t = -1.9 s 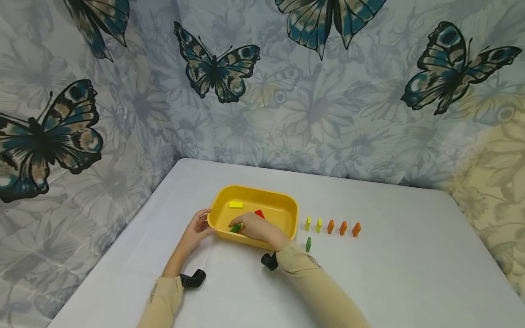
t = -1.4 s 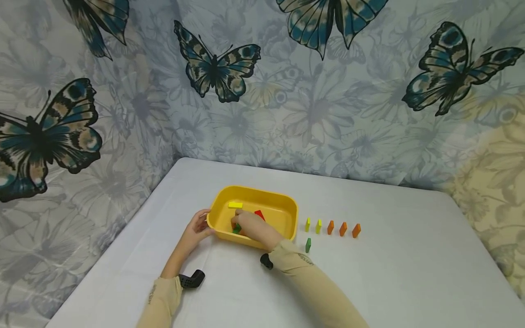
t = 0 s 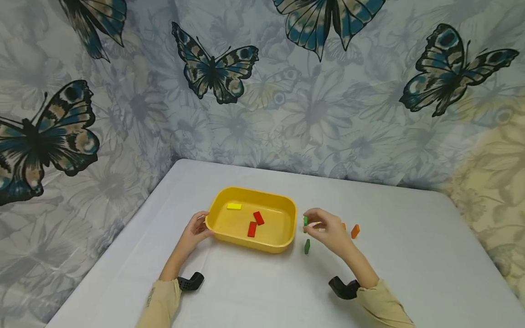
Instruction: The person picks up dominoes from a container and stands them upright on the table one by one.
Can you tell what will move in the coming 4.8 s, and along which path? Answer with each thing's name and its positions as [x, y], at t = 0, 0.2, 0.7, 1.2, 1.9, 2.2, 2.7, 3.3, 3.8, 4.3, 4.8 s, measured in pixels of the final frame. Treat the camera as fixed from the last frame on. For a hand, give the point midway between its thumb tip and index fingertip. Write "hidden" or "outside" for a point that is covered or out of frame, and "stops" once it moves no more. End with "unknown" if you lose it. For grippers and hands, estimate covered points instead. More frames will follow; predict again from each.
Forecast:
green domino: [306, 223] [323, 232] [319, 243] stops
red domino: [252, 230] [252, 230] [252, 230] [252, 230] [252, 230] [252, 230] [252, 234] hidden hidden [257, 214] [309, 230]
right hand: [310, 224] [328, 232] [327, 244] [327, 247] [311, 218] [272, 218] [258, 229] [262, 216] [263, 217] [263, 218] [316, 230]

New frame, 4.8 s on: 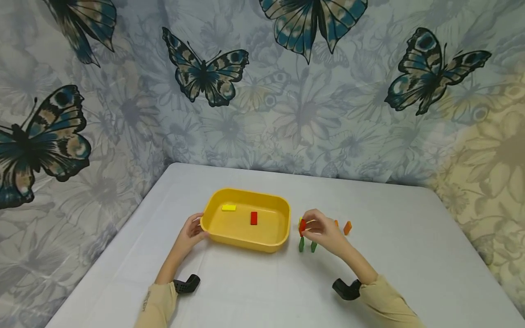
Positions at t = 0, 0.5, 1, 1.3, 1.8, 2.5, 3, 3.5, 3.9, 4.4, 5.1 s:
red domino: [302, 227] [326, 243] stops
red domino: [254, 218] [254, 218] [254, 218] [254, 218] [254, 218] [252, 223] [251, 226] [263, 218] [316, 216] [342, 240] [339, 246]
right hand: [309, 227] [333, 244] [335, 247] [334, 245] [299, 209] [259, 231] [260, 228] [268, 220] [319, 217] [347, 243] [344, 247]

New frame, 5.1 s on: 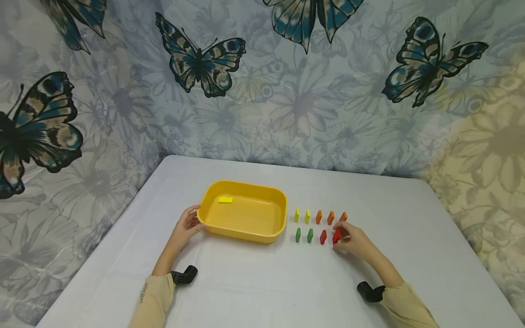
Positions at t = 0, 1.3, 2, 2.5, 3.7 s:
yellow domino: [226, 200] [226, 200] [224, 206] [222, 203] [321, 218]
right hand: [340, 239] [238, 187] [234, 211] [224, 205] [322, 218]

